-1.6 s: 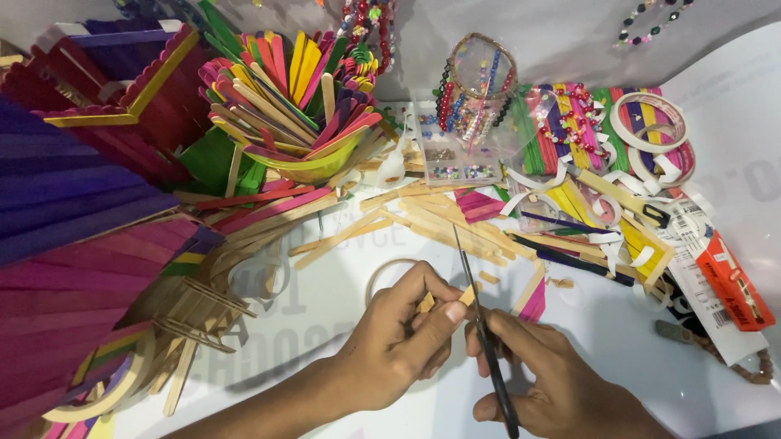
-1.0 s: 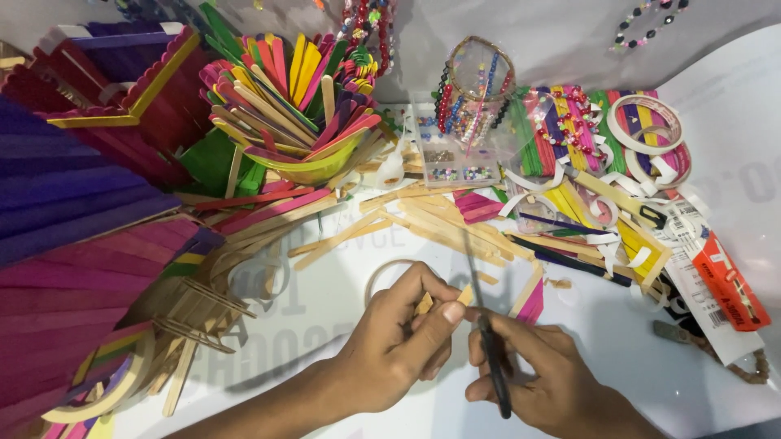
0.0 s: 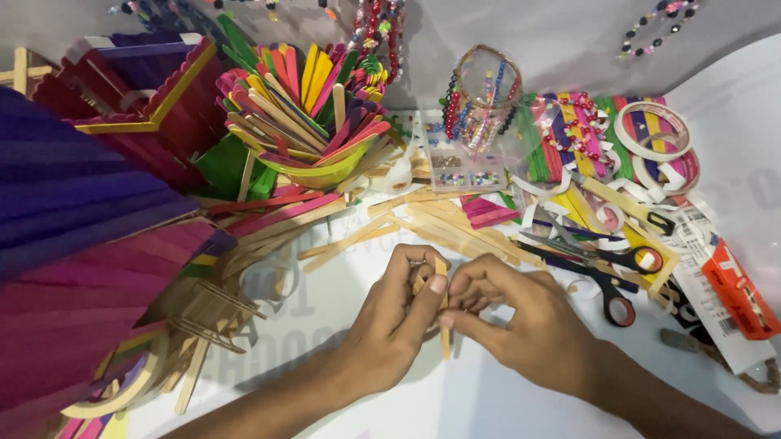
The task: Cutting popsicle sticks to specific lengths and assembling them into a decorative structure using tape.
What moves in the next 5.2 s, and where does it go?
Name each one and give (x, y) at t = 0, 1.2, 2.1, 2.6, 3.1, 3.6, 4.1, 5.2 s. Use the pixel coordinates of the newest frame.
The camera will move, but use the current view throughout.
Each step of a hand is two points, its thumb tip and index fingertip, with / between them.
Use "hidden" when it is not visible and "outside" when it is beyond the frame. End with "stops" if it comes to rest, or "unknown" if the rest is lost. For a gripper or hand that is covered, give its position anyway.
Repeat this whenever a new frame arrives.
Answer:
plain wooden popsicle stick: (444, 311) (475, 321) (477, 304) (477, 303) (502, 309) (502, 309) (492, 304) (511, 295)
small angled wooden stick piece: (419, 282) (455, 288) (463, 294) (463, 294) (465, 294) (466, 294) (461, 294) (455, 293)
left hand: (438, 279)/(438, 278) (457, 295)/(442, 281) (457, 298)/(453, 281) (460, 300)/(451, 292) (460, 297)/(448, 288) (458, 297)/(450, 293) (461, 306)/(442, 279) (455, 301)/(455, 290)
right hand: (444, 322)/(455, 295) (463, 317)/(462, 312) (479, 315)/(472, 292) (476, 317)/(470, 298) (469, 313)/(479, 292) (473, 311)/(481, 295) (482, 305)/(481, 296) (570, 278)/(545, 249)

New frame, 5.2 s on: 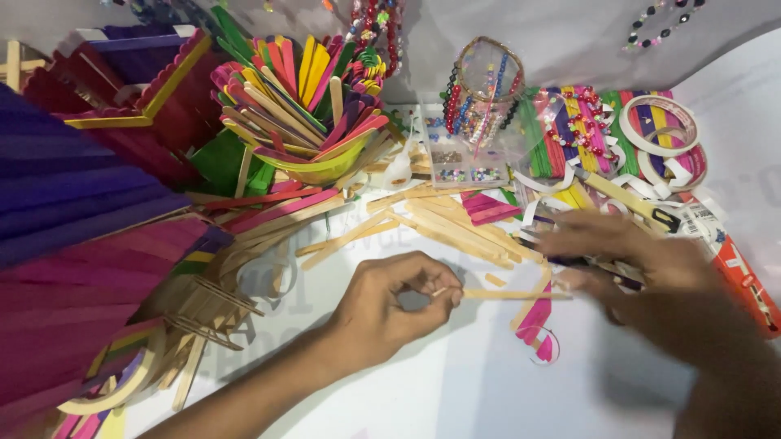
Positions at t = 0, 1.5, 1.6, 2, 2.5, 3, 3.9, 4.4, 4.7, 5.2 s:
black-handled scissors: (598, 266) (637, 372) (583, 360) (553, 339) (541, 333) (534, 329) (532, 331) (530, 329) (524, 325) (520, 331)
plain wooden popsicle stick: (512, 295) (510, 261) (520, 268) (526, 290) (525, 287) (520, 284) (521, 289) (520, 286) (515, 282) (523, 296)
small angled wooden stick piece: (456, 293) (448, 266) (456, 272) (474, 293) (474, 290) (472, 288) (475, 290) (473, 288) (471, 284) (478, 302)
left hand: (456, 300)/(456, 289) (440, 269)/(434, 264) (445, 275)/(440, 270) (465, 300)/(458, 293) (466, 300)/(441, 292) (464, 296)/(442, 295) (464, 297)/(446, 296) (462, 295)/(444, 297) (460, 291)/(440, 293) (468, 308)/(453, 308)
right hand: (573, 277)/(548, 247) (673, 367)/(625, 343) (623, 428)/(574, 346) (622, 419)/(558, 328) (582, 397)/(542, 360) (578, 390)/(538, 348) (576, 396)/(538, 329) (572, 403)/(536, 326) (565, 393)/(534, 318) (563, 391)/(523, 323)

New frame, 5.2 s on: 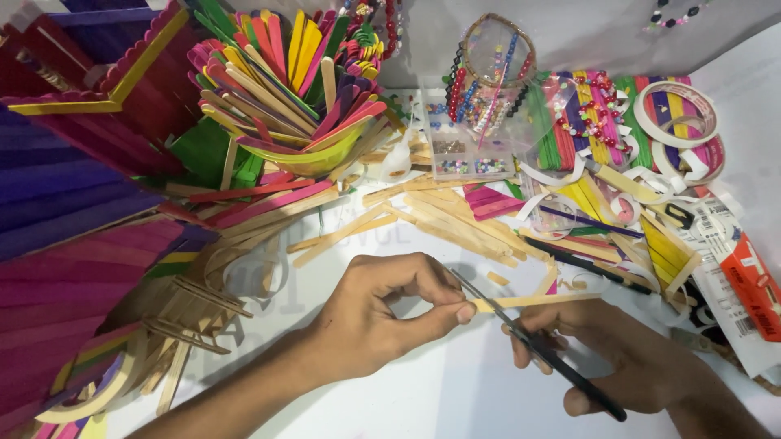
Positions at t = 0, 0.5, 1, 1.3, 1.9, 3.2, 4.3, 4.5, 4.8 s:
black-handled scissors: (525, 338) (521, 335) (521, 335) (520, 335) (603, 262) (662, 251) stops
plain wooden popsicle stick: (530, 300) (528, 299) (528, 298) hidden hidden (533, 253) (541, 257) stops
thin tape roll: (415, 307) (415, 307) (415, 307) (415, 307) (415, 307) (415, 307) (437, 299) (435, 299) (435, 323)
small angled wooden stick piece: (480, 306) (479, 301) (478, 300) (476, 302) (464, 299) (425, 284) (449, 291) (442, 273) (435, 292)
left hand: (469, 312)/(453, 312) (467, 307)/(451, 305) (465, 306)/(445, 302) (463, 304)/(442, 302) (449, 304)/(449, 296) (430, 289)/(436, 292) (442, 288)/(441, 291) (434, 268)/(438, 267) (433, 277)/(435, 278)
right hand: (569, 401)/(527, 326) (558, 409)/(519, 335) (556, 407)/(519, 330) (544, 401)/(526, 336) (644, 307)/(623, 297) (541, 256)/(538, 250) (549, 253)/(554, 251) stops

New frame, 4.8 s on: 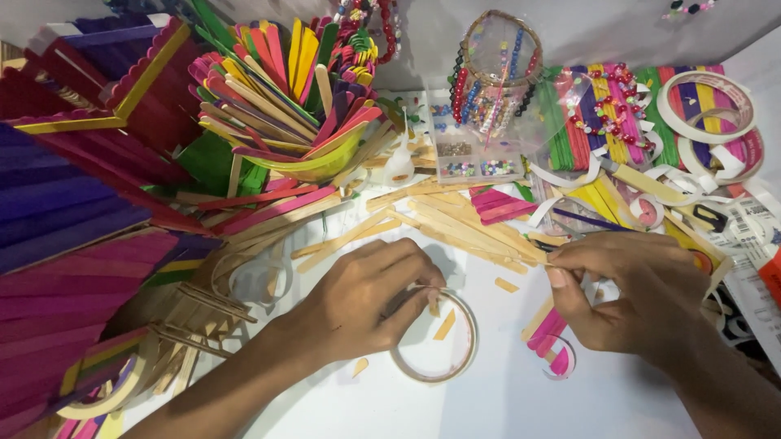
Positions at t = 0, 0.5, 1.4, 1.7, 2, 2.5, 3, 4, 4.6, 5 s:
plain wooden popsicle stick: (544, 265) (522, 286) (469, 272) (466, 268) (474, 257) (469, 274) (472, 268) (495, 239) (501, 247) (503, 236)
short wooden stick piece: hidden (518, 269) (504, 270) (513, 271) (508, 253) (507, 266) (506, 272) (507, 279) (510, 286) (507, 270)
left hand: (431, 286)/(433, 287) (511, 284)/(498, 279) (503, 276)/(499, 267) (498, 274)/(501, 261) (483, 260)/(497, 246) (498, 280)/(498, 262) (500, 288)/(487, 248) (500, 269)/(485, 244) (504, 275)/(497, 262) (502, 275)/(493, 257)
right hand: (554, 258)/(561, 259) (541, 281)/(535, 273) (513, 284)/(511, 262) (515, 277)/(521, 263) (525, 258)/(538, 243) (522, 269)/(525, 254) (517, 283)/(523, 266) (516, 285)/(515, 274) (520, 285)/(518, 280) (513, 283)/(517, 264)

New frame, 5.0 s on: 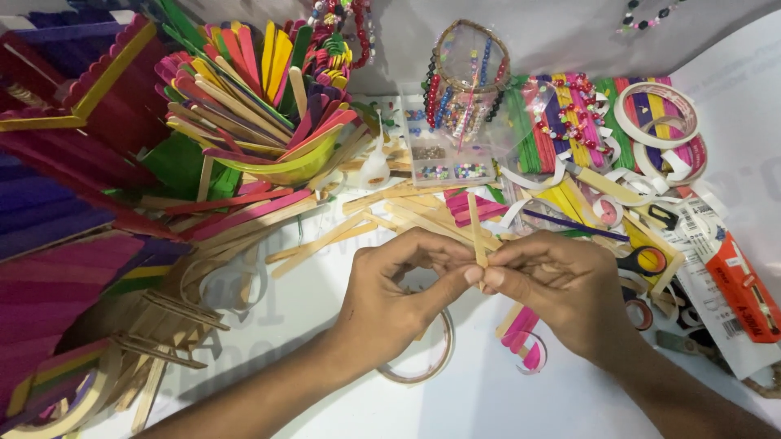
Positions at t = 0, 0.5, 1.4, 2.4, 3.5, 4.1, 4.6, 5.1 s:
black-handled scissors: (620, 267) (620, 267) (620, 267) (620, 267) (707, 310) (511, 301) (493, 293) (491, 292)
plain wooden popsicle stick: (477, 238) (469, 232) (474, 239) (490, 230) (490, 211) (498, 219) stops
short wooden stick piece: (482, 271) (473, 270) (475, 273) (471, 255) (467, 245) (478, 257) stops
left hand: (477, 274)/(469, 258) (467, 264)/(462, 252) (468, 272)/(462, 256) (462, 268)/(470, 250) (462, 254)/(466, 232) (469, 270)/(469, 250) (466, 269)/(470, 247) (469, 272)/(473, 255)
right hand: (488, 283)/(491, 265) (473, 301)/(483, 253) (470, 307)/(485, 263) (644, 244)/(641, 210) (711, 357)/(701, 295) (520, 362)/(508, 281) (516, 359)/(488, 307) (518, 360)/(487, 318)

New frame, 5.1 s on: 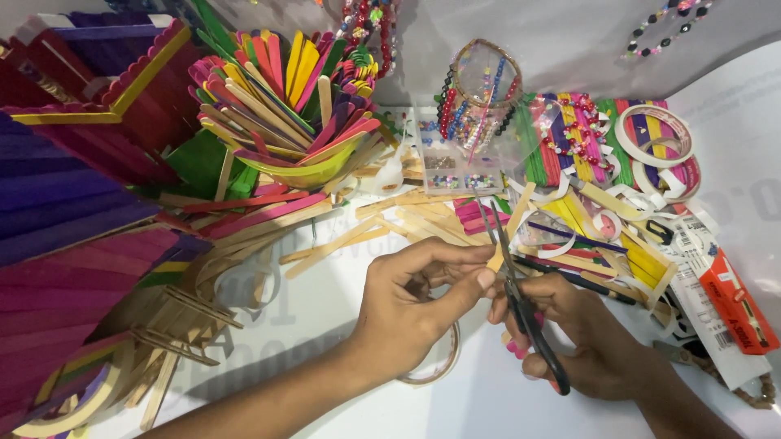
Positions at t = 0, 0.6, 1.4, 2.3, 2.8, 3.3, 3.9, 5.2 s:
black-handled scissors: (514, 296) (516, 299) (548, 299) (595, 248) (604, 262) stops
plain wooden popsicle stick: (512, 224) (519, 229) hidden (465, 253) hidden hidden hidden hidden
short wooden stick piece: (495, 262) (500, 267) (510, 274) hidden hidden (410, 352) stops
left hand: (490, 277)/(494, 261) (490, 280)/(492, 266) (495, 291)/(498, 268) (398, 344)/(414, 349) (420, 350)/(412, 352) (421, 247)/(439, 233) (419, 291)/(413, 295) (433, 296)/(415, 286)
right hand: (526, 366)/(497, 324) (522, 356)/(502, 321) (531, 360)/(522, 313) (600, 285)/(582, 264) (482, 262)/(473, 244) (563, 237)/(553, 218) (493, 258)/(494, 261) (486, 261)/(490, 252)

